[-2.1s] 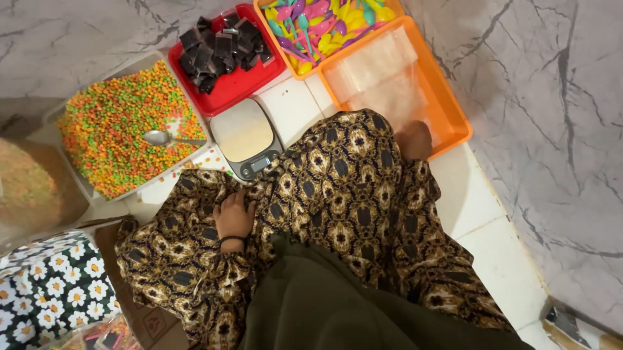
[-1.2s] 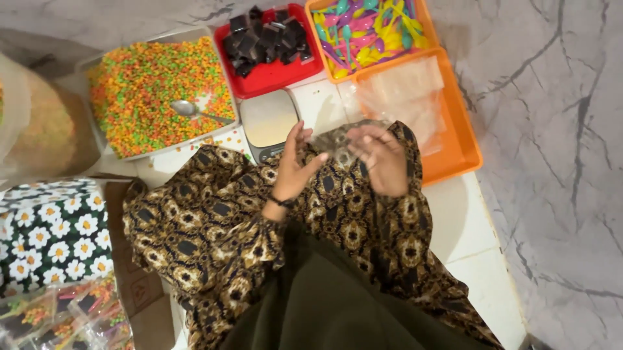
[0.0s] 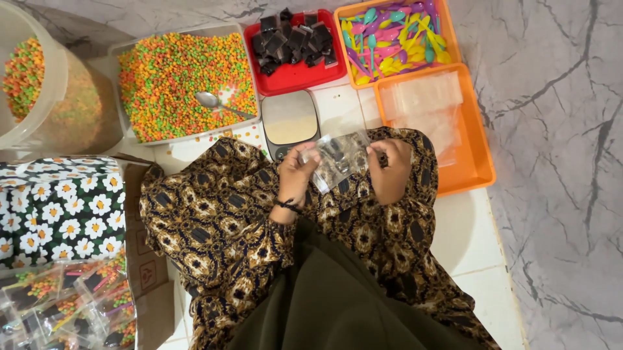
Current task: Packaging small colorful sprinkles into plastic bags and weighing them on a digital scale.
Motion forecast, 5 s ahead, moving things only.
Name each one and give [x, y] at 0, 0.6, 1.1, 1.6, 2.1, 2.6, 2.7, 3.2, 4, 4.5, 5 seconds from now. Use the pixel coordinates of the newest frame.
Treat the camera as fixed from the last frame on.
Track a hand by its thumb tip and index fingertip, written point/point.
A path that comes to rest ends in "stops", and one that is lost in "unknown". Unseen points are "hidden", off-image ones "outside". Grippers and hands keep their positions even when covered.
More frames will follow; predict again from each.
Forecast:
clear plastic zip bag: [339, 157] [333, 156] [329, 150] [308, 138] [303, 128] [299, 129] [299, 133] [296, 150] [221, 123] [165, 120] [150, 122]
small pink plastic spoon: hidden hidden hidden hidden hidden [360, 82] [343, 109] [297, 154] [232, 133] [159, 118] [147, 123]
left hand: [318, 156]/[311, 142] [342, 174]/[327, 131] [336, 165]/[326, 134] [320, 149]/[303, 114] [314, 142]/[297, 108] [315, 139]/[297, 104] [312, 142]/[293, 104] [310, 167]/[291, 126] [251, 131]/[207, 106] [184, 110]/[144, 110] [144, 110]/[139, 113]
right hand: [371, 146]/[371, 146] [343, 162]/[345, 151] [323, 165]/[323, 158] [349, 126]/[348, 120] [372, 84]/[376, 86] [388, 80]/[384, 94] [378, 100]/[373, 118] [296, 152]/[299, 142] [268, 133]/[262, 126] [257, 111]/[254, 107] [245, 109]/[247, 108]

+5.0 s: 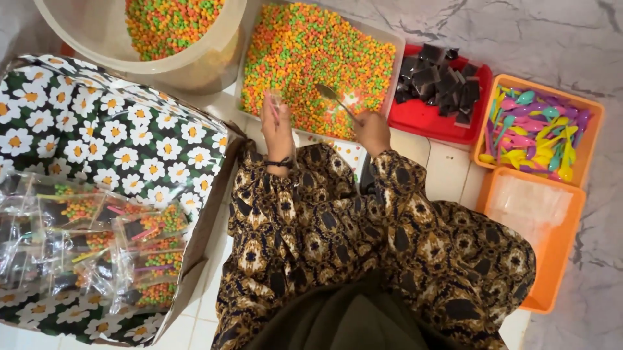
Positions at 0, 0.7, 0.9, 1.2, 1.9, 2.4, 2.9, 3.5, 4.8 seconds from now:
clear plastic zip bag: [277, 109] [300, 104] [314, 97] [320, 100] [328, 106] [313, 98] [317, 103] [299, 96] [315, 101]
small pink plastic spoon: [274, 109] [292, 88] [318, 85] [322, 90] [314, 91] [308, 93] hidden hidden hidden
metal spoon: [337, 100] [335, 110] [352, 96] [363, 95] [334, 104] [355, 89] [352, 98] [370, 87] [347, 98]
left hand: [285, 100]/[266, 90] [324, 106]/[291, 74] [325, 111]/[310, 72] [332, 118]/[313, 79] [336, 115]/[327, 79] [332, 109]/[298, 69] [335, 112]/[307, 70] [312, 100]/[285, 67] [331, 114]/[306, 74]
right hand: [354, 125]/[354, 123] [362, 107]/[360, 112] [389, 99]/[387, 103] [407, 90]/[398, 94] [337, 113]/[331, 108] [405, 90]/[391, 90] [400, 94]/[388, 99] [405, 93]/[397, 91] [378, 95]/[371, 94]

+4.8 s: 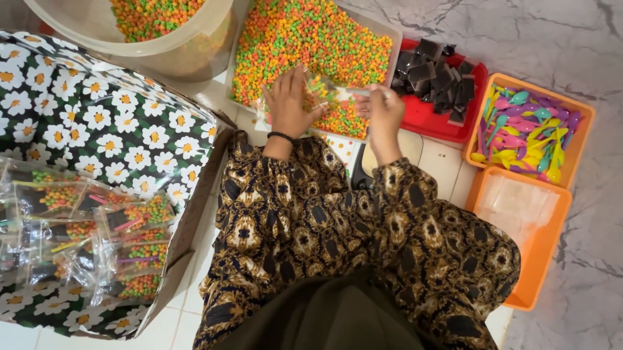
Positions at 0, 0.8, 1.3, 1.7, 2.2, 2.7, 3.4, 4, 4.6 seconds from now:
clear plastic zip bag: [310, 93] [294, 85] [304, 92] [306, 94] [291, 86] [302, 91] [302, 88] [306, 102] [373, 157]
metal spoon: [343, 91] [333, 110] [360, 87] [329, 92] [348, 103] [345, 99] [354, 82] [341, 110] [339, 119]
left hand: [326, 107]/[301, 65] [316, 91]/[277, 58] [313, 101]/[300, 69] [319, 106]/[296, 68] [306, 86]/[276, 58] [318, 98]/[290, 62] [318, 95]/[287, 62] [329, 112]/[291, 70] [355, 168]/[305, 134]
right hand: [374, 90]/[367, 88] [354, 113]/[348, 112] [401, 92]/[391, 93] [353, 96]/[350, 91] [370, 114]/[367, 108] [378, 107]/[371, 109] [391, 92]/[382, 87] [374, 115]/[380, 116] [399, 158]/[403, 151]

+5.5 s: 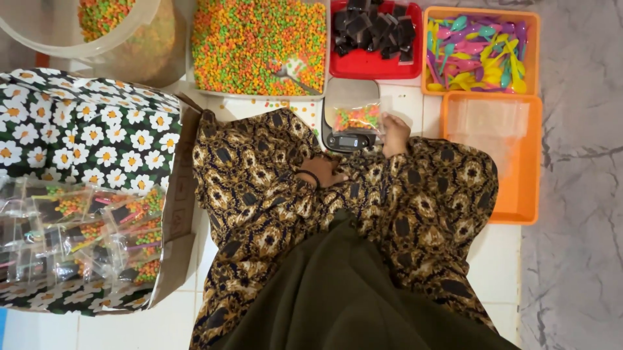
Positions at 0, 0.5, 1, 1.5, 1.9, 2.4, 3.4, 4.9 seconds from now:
clear plastic zip bag: [356, 117] [350, 115] [350, 115] [346, 132] [349, 142] [358, 150] [359, 147] [347, 126]
left hand: [348, 177]/[335, 167] [346, 171]/[331, 160] [344, 170]/[330, 159] [358, 153]/[334, 101] [364, 155]/[351, 109] [368, 169]/[363, 118] [370, 164]/[370, 129] [352, 143]/[344, 98]
right hand: [383, 112]/[385, 114] [386, 125]/[391, 125] [378, 131]/[381, 125] [363, 137]/[366, 132] [359, 145]/[359, 137] [366, 144]/[365, 136] [367, 144]/[366, 135] [360, 124]/[364, 129]

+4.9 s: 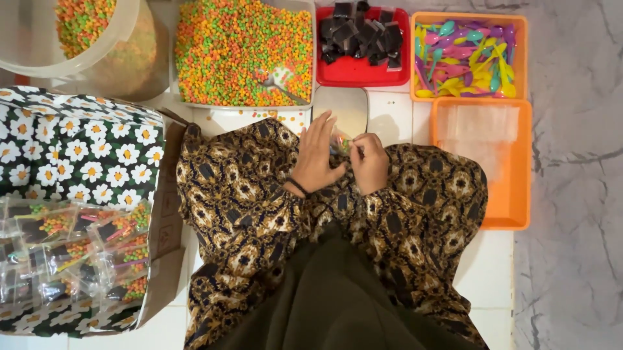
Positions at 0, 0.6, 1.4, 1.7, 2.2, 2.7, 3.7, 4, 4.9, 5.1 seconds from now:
clear plastic zip bag: [340, 142] [284, 95] [298, 108] [305, 124] [312, 139] [317, 149] [323, 176] [334, 175] [343, 163] [331, 153]
small pink plastic spoon: hidden hidden hidden hidden hidden hidden [324, 163] [334, 164] [337, 161] [324, 152]
small dark chocolate packet: hidden hidden [339, 70] [318, 114] [319, 142] [317, 153] [334, 167] [344, 165] [349, 156] [336, 146]
left hand: [344, 161]/[335, 118] [299, 103]/[265, 62] [314, 112]/[288, 73] [323, 137]/[301, 96] [322, 153]/[309, 120] [326, 163]/[314, 129] [323, 150]/[321, 141] [333, 149]/[330, 146] [343, 145]/[342, 141] [329, 138]/[327, 133]
right hand: [352, 141]/[357, 147] [359, 61]/[361, 59] [341, 64]/[345, 56] [322, 109]/[324, 102] [326, 143]/[326, 135] [319, 143]/[316, 143] [329, 152]/[331, 154] [342, 150]/[352, 137] [374, 145]/[377, 130] [400, 146]/[399, 139]

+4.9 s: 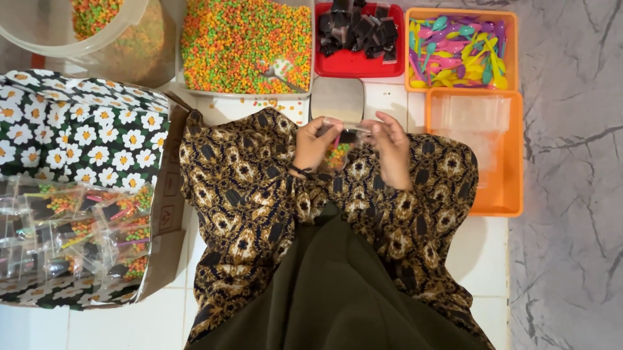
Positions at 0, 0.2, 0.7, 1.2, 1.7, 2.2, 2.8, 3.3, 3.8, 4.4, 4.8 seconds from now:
clear plastic zip bag: [343, 148] [330, 138] [193, 120] [118, 212] [120, 211] hidden hidden hidden hidden hidden hidden
small pink plastic spoon: [336, 142] [324, 133] hidden hidden hidden hidden hidden hidden hidden hidden hidden
small dark chocolate packet: [348, 137] [335, 127] [187, 109] [115, 210] hidden hidden hidden hidden hidden hidden hidden
clear plastic zip bag: hidden hidden hidden hidden hidden hidden hidden hidden [464, 154] [478, 128] [410, 101]
left hand: [342, 127]/[341, 123] [329, 119]/[326, 115] [177, 111]/[170, 108] [108, 220]/[88, 217] [164, 217]/[161, 195] [148, 180]/[130, 171] [221, 130]/[208, 126] [216, 127]/[211, 129] [215, 126]/[210, 129] [267, 139]/[259, 131] [369, 116]/[368, 104]
right hand: [372, 125]/[375, 112] [398, 133]/[397, 126] [410, 123]/[408, 120] [405, 125]/[404, 127] [399, 128]/[397, 127] [419, 128]/[423, 125] [494, 197]/[490, 197] [456, 166]/[493, 174] [472, 165]/[467, 184] [501, 141]/[505, 141] [443, 111]/[448, 106]

